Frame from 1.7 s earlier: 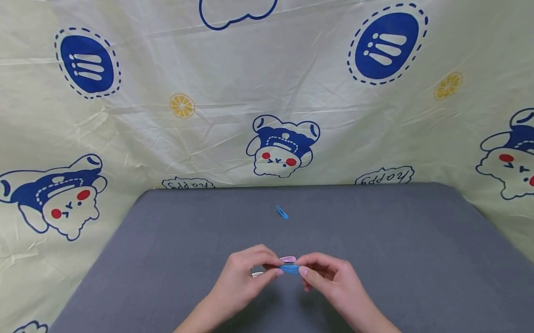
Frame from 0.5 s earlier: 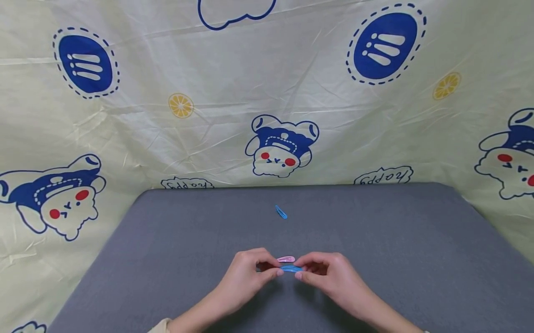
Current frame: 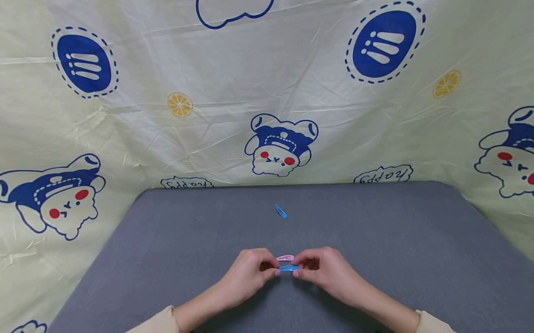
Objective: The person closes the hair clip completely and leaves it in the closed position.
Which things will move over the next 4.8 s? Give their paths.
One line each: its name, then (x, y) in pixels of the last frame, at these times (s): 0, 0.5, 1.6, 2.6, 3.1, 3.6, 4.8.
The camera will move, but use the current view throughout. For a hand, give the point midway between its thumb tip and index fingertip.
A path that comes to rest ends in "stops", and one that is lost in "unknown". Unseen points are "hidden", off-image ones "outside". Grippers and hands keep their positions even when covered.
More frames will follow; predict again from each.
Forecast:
left hand: (290, 270) (288, 270) (288, 272) (282, 260) (277, 233) (273, 216) (276, 207)
right hand: (301, 269) (299, 269) (299, 271) (304, 261) (306, 239) (302, 221) (293, 212)

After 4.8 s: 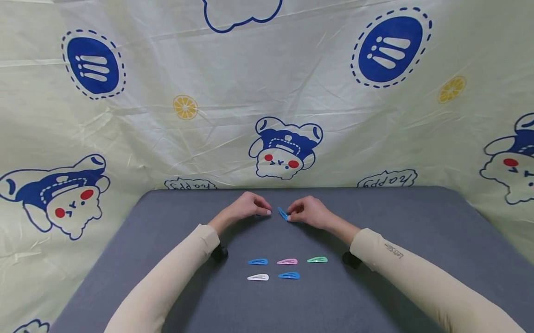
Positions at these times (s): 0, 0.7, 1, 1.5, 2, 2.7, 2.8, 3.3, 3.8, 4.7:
blue snap hair clip: (284, 215) (281, 218) (280, 223) (282, 222) (282, 219) (285, 222) (287, 225) (287, 234) (292, 243) (301, 270)
left hand: (280, 210) (279, 212) (278, 212) (276, 214) (275, 214) (277, 223) (277, 225) (283, 235) (283, 243) (290, 271)
right hand: (296, 215) (295, 218) (294, 221) (296, 219) (296, 218) (300, 224) (301, 226) (303, 236) (306, 245) (316, 271)

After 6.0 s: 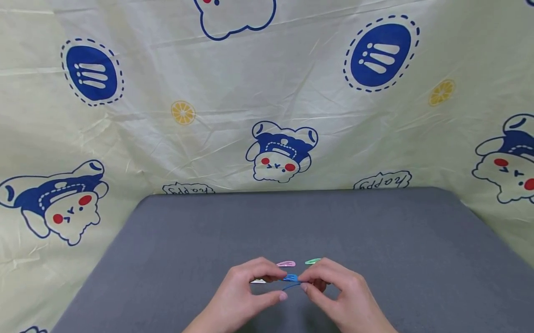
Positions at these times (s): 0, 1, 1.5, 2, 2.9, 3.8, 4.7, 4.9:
blue snap hair clip: (293, 283) (288, 285) (289, 288) (290, 292) (290, 285) (298, 274) (316, 270) (321, 270)
left hand: (297, 283) (290, 288) (293, 288) (293, 291) (293, 284) (300, 273) (317, 271) (322, 271)
right hand: (309, 281) (304, 284) (307, 284) (306, 288) (307, 280) (311, 272) (328, 269) (332, 270)

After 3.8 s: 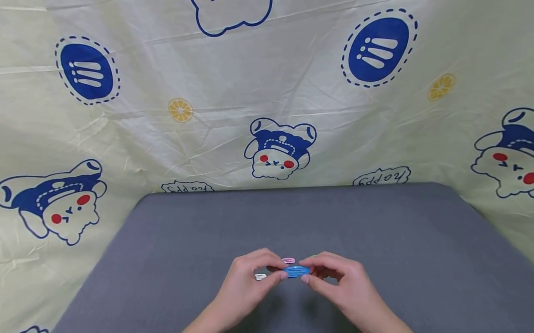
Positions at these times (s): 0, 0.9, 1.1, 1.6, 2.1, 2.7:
blue snap hair clip: (297, 271) (315, 266) (320, 266) (325, 267) (321, 266) (319, 269)
left hand: (299, 270) (316, 268) (321, 268) (325, 269) (321, 269) (319, 271)
right hand: (310, 269) (326, 266) (331, 266) (336, 265) (332, 265) (330, 267)

